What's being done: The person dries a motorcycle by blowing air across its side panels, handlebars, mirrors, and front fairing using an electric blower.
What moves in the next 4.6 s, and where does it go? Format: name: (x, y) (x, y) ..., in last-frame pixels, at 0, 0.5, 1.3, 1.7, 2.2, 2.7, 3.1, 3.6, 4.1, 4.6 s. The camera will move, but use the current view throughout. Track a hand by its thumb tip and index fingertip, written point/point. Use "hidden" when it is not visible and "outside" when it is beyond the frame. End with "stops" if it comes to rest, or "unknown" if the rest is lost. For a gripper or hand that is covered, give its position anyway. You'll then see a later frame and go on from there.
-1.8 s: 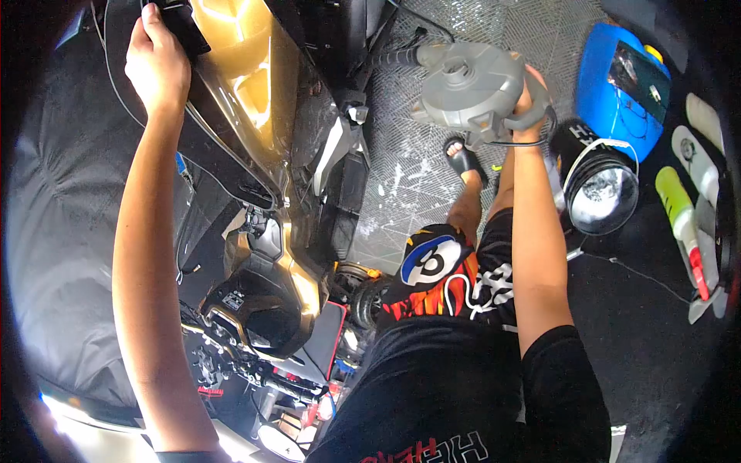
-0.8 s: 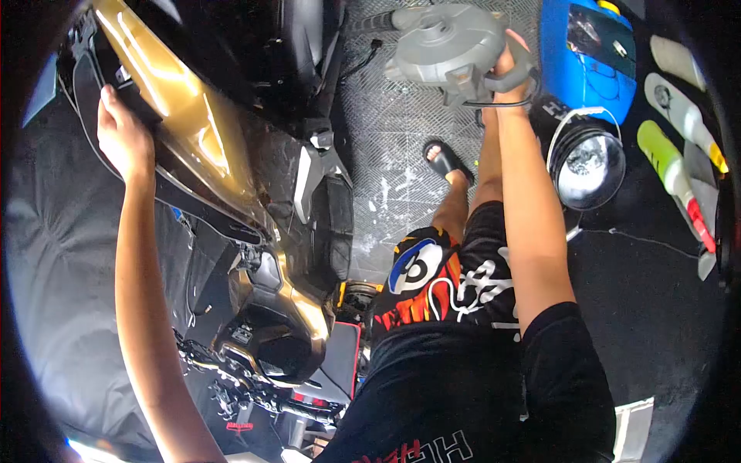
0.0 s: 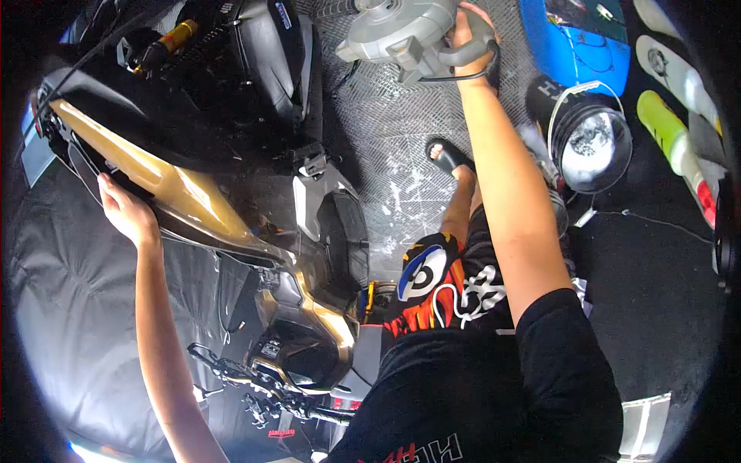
grey electric blower: (403, 31) (404, 21) (416, 4) outside outside (409, 22) (333, 63) (297, 87) (399, 56) (382, 44)
left hand: (103, 177)/(114, 168) (104, 182)/(105, 175) (104, 184)/(104, 177) (105, 188)/(105, 182) (107, 185)/(117, 177) (104, 182)/(118, 177) (104, 180)/(122, 179) (104, 178)/(123, 177) (103, 179)/(121, 186) (102, 179)/(122, 185)
right hand: (439, 6)/outside outside outside outside outside outside outside (326, 18)/(304, 3) (421, 5)/outside outside

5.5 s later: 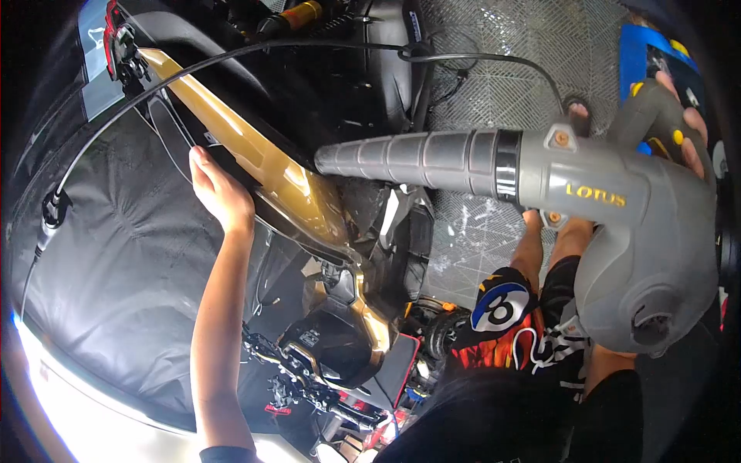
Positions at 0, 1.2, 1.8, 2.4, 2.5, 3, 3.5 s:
grey electric blower: (631, 220) (632, 218) (625, 192) (613, 182) (610, 183) (602, 178) (575, 177)
right hand: (685, 138)/(678, 93) (669, 148)/(664, 114) (654, 124)/(646, 92) (628, 108)/(612, 81) (630, 118)/(619, 88) (621, 119)/(610, 94) (604, 121)/(584, 89)

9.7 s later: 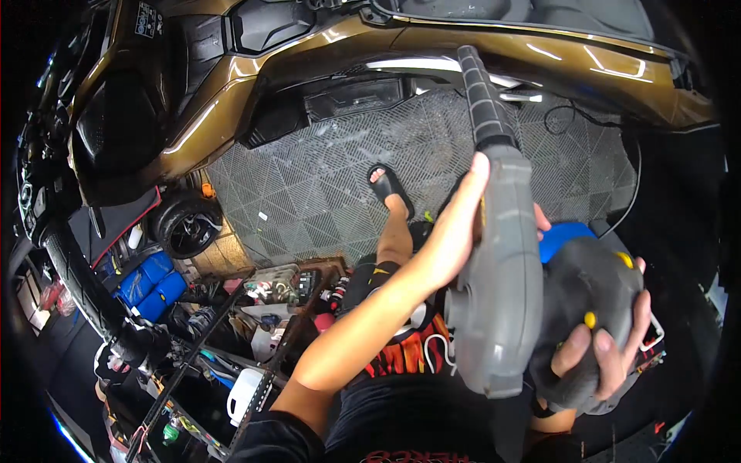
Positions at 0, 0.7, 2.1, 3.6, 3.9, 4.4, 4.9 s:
grey electric blower: (515, 278) (342, 219) (312, 237) (267, 295) (269, 275) (268, 320) (329, 369)
left hand: (471, 147)/(526, 174) (299, 114)/(355, 122) (233, 234)/(256, 172) (197, 251)/(220, 228) (173, 230)/(196, 217) (140, 253)/(151, 251) (138, 277)/(147, 271)
right hand: (585, 325)/(610, 329) (401, 209)/(415, 196) (407, 186)/(418, 154) (310, 276)/(318, 250) (353, 229)/(379, 152) (381, 276)/(413, 199) (508, 311)/(555, 189)

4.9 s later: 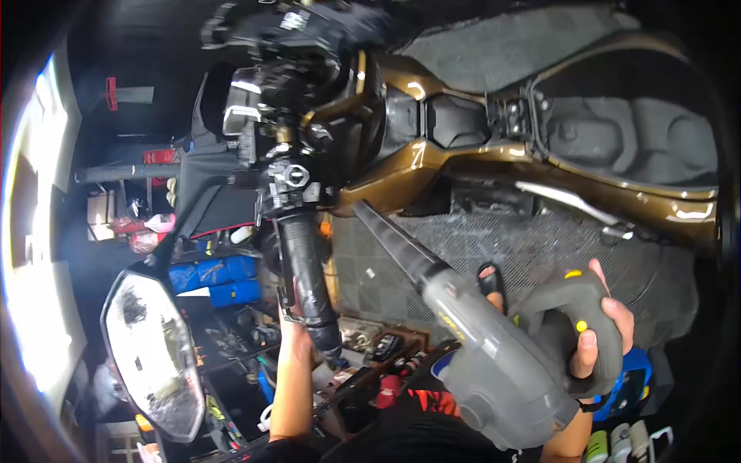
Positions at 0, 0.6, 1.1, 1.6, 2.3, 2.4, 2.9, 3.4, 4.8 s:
left hand: (292, 279)/(302, 278) (290, 288)/(338, 282) (300, 260)/(326, 235) (283, 213)/(341, 200) (261, 217)/(316, 207) (262, 215)/(316, 203) (293, 214)/(314, 192) (240, 236)/(265, 222) (311, 297)/(287, 248)

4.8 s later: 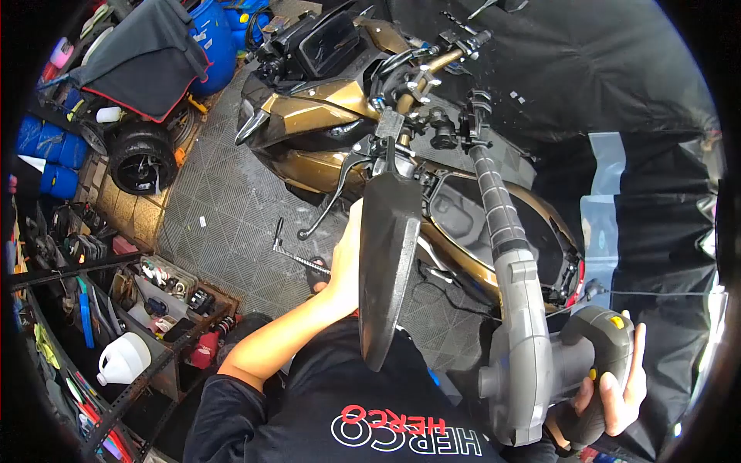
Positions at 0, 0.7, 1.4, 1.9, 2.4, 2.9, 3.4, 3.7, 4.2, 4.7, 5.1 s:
grey electric blower: (530, 359) (475, 354) (488, 362) (480, 365) (467, 358) (449, 363) (466, 351) (464, 348) (464, 355) (473, 343) (476, 338)
left hand: (388, 243)/(376, 206) (390, 231)/(381, 213) (391, 231)/(382, 216) (391, 230)/(383, 215) (391, 228)/(382, 214) (390, 233)/(383, 216) (398, 310)/(410, 283) (469, 301)/(470, 287) (469, 319)/(457, 301) (482, 308)/(469, 292) (485, 301)/(473, 288)
right hand: (602, 380)/(619, 369) (553, 394)/(565, 376) (561, 423)/(606, 400) (565, 425)/(600, 400) (554, 432)/(582, 418) (510, 420)/(531, 408) (487, 401)/(520, 391) (487, 384)/(494, 393) (501, 368)/(489, 361) (490, 362)/(483, 347) (493, 354)/(487, 342)

